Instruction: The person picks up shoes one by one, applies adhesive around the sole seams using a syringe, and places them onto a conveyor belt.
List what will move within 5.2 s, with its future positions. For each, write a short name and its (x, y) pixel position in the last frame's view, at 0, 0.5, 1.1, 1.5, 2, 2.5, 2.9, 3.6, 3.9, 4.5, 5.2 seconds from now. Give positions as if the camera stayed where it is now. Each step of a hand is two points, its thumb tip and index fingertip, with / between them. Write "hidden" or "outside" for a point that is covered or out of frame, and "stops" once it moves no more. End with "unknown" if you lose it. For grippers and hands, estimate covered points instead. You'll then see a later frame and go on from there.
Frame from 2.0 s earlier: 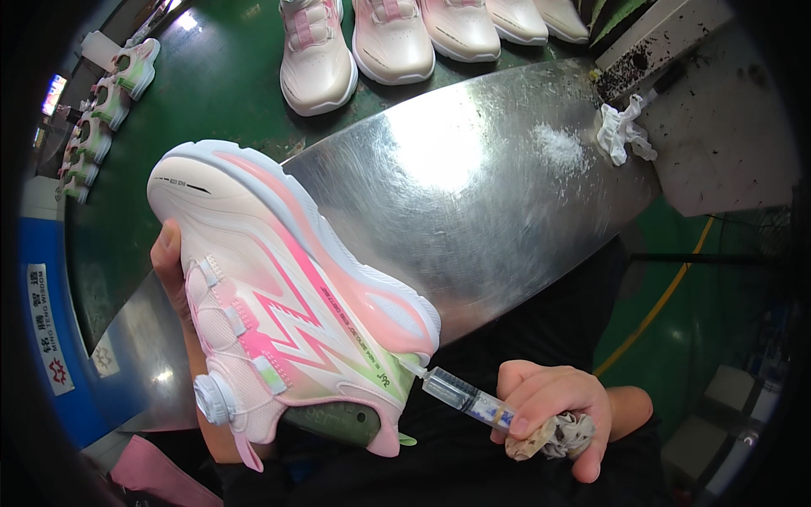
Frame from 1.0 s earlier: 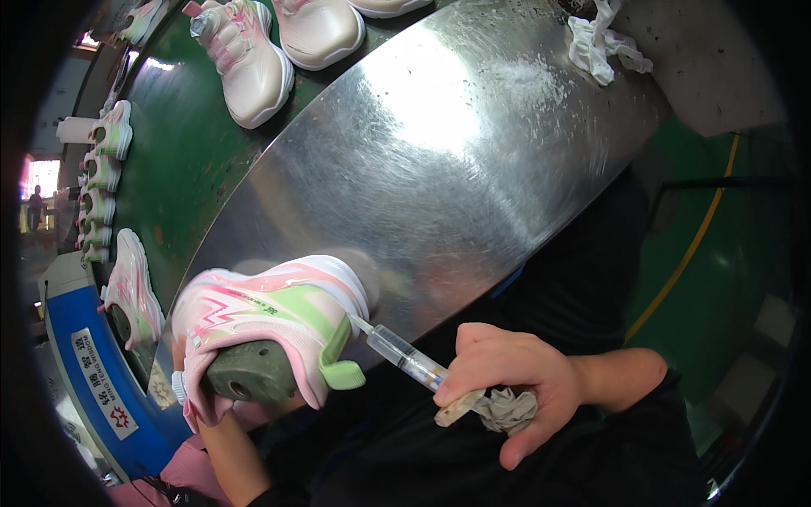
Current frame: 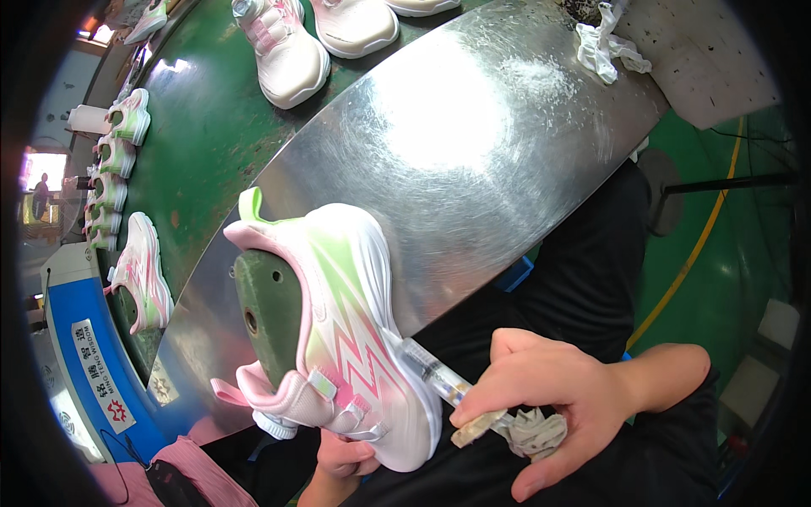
pink and white sneaker: (336, 336) (359, 335) (386, 319) (395, 294) (390, 281) (390, 275) (364, 308) (226, 116) (244, 76) (262, 68) (262, 68)
pink and white sneaker: (141, 275) (141, 275) (141, 275) (141, 275) (141, 275) (141, 275) (141, 275) (141, 275) (141, 275) (149, 248) (202, 296)
adhesive syringe with rag: (446, 383) (561, 441) (617, 431) (583, 414) (573, 405) (569, 401) (640, 324) (499, 139) (485, 146) (512, 125) (533, 132)
left hand: (364, 445)/(366, 382) (437, 414)/(461, 338) (491, 371)/(489, 266) (482, 340)/(482, 253) (481, 338)/(499, 282) (480, 331)/(506, 271) (442, 395)/(467, 332) (210, 191)/(228, 170) (241, 134)/(252, 139) (165, 284)/(144, 281) (268, 365)/(195, 328)
right hand: (512, 496)/(456, 418) outside/(575, 490) outside/(616, 489) (562, 487)/(568, 455) (539, 456)/(544, 448) (549, 449)/(553, 434) (567, 416)/(609, 382) (484, 221)/(488, 157) (480, 220)/(482, 160) (499, 204)/(510, 138) (517, 211)/(529, 138)

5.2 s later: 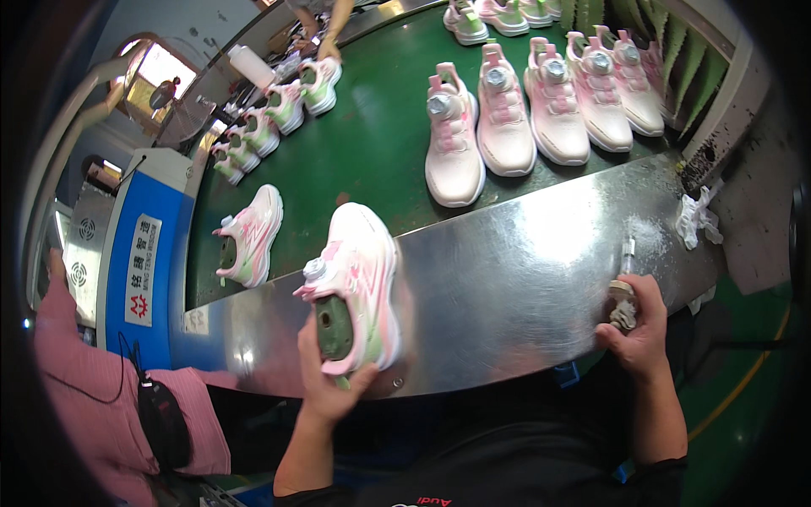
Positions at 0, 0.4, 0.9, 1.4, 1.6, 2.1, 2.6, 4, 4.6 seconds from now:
pink and white sneaker: (355, 292) (387, 291) (393, 309) (379, 334) (342, 340) (341, 344) (324, 335) (443, 316) (450, 326)
adhesive syringe with rag: (626, 279) (658, 285) (654, 317) (551, 389) (513, 394) (493, 395) (482, 398) (550, 412) (556, 426)
left hand: (364, 366)/(313, 308) (316, 235)/(330, 236) (376, 251)/(391, 209) (404, 346)/(409, 263) (408, 369)/(410, 276) (423, 386)/(414, 293) (413, 381)/(409, 285) (352, 267)/(400, 235) (364, 252)/(411, 233)
right hand: (597, 329)/(622, 282) (656, 325)/(664, 271) (671, 399)/(667, 306) (692, 497)/(582, 410) (689, 498)/(551, 417) outside/(520, 421) outside/(508, 436) (619, 490)/(566, 433) (600, 501)/(568, 447)

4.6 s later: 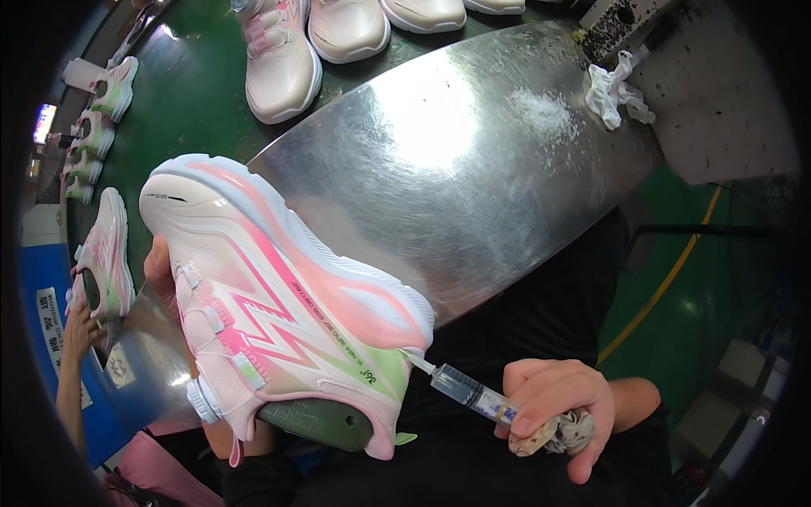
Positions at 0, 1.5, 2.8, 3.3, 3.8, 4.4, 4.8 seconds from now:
pink and white sneaker: (285, 304) (322, 358) (418, 340) (418, 305) (418, 299) (280, 364) (205, 149)
adhesive syringe with rag: (488, 403) (441, 400) (591, 451) (560, 434) (553, 429) (572, 245) (516, 175)
left hand: (159, 240)/(211, 188) (321, 464)/(329, 405) (490, 392)/(486, 270) (481, 364)/(506, 326) (469, 359)/(516, 317) (285, 472)/(314, 405) (179, 258)/(198, 220)
right hand: (581, 485)/(514, 431) outside/(452, 436) outside/(581, 503) (520, 483)/(531, 469) (524, 465)/(534, 459) (526, 328)/(560, 261) (484, 260)/(503, 194)

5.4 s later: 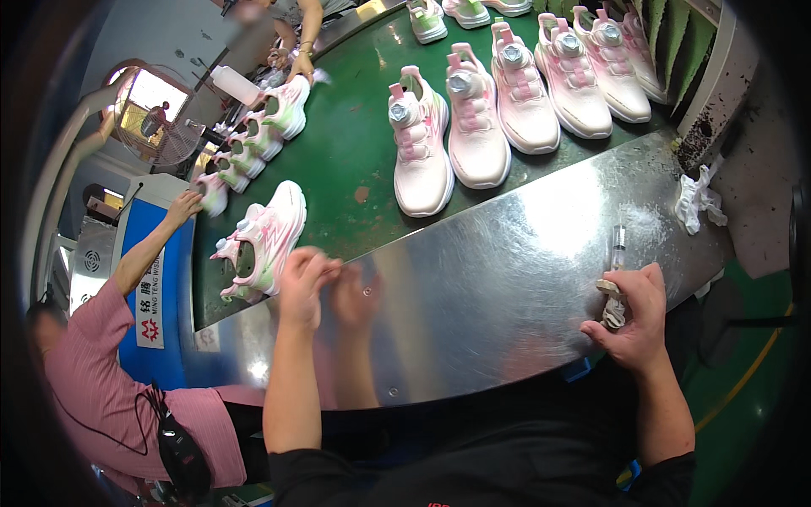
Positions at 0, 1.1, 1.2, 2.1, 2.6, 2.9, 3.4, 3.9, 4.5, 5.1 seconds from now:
pink and white sneaker: (271, 237) (345, 317) (347, 317) (417, 341) (348, 387) (329, 389) (350, 376) (390, 336) (409, 330) (403, 333)
adhesive syringe with rag: (617, 266) (624, 274) (640, 276) (610, 339) (475, 432) (453, 427) (461, 405) (508, 366) (522, 401) (536, 409)
left hand: (320, 258)/(318, 255) (323, 394)/(288, 336) (290, 345)/(272, 303) (380, 333)/(380, 265) (396, 394)/(369, 303) (399, 405)/(373, 316) (386, 385)/(366, 293) (341, 321)/(372, 256) (313, 278)/(349, 254) (332, 259)/(378, 239)
right hand: (580, 322)/(607, 278) (592, 336)/(616, 285) (610, 337)/(633, 285) (625, 472)/(614, 341) unknown

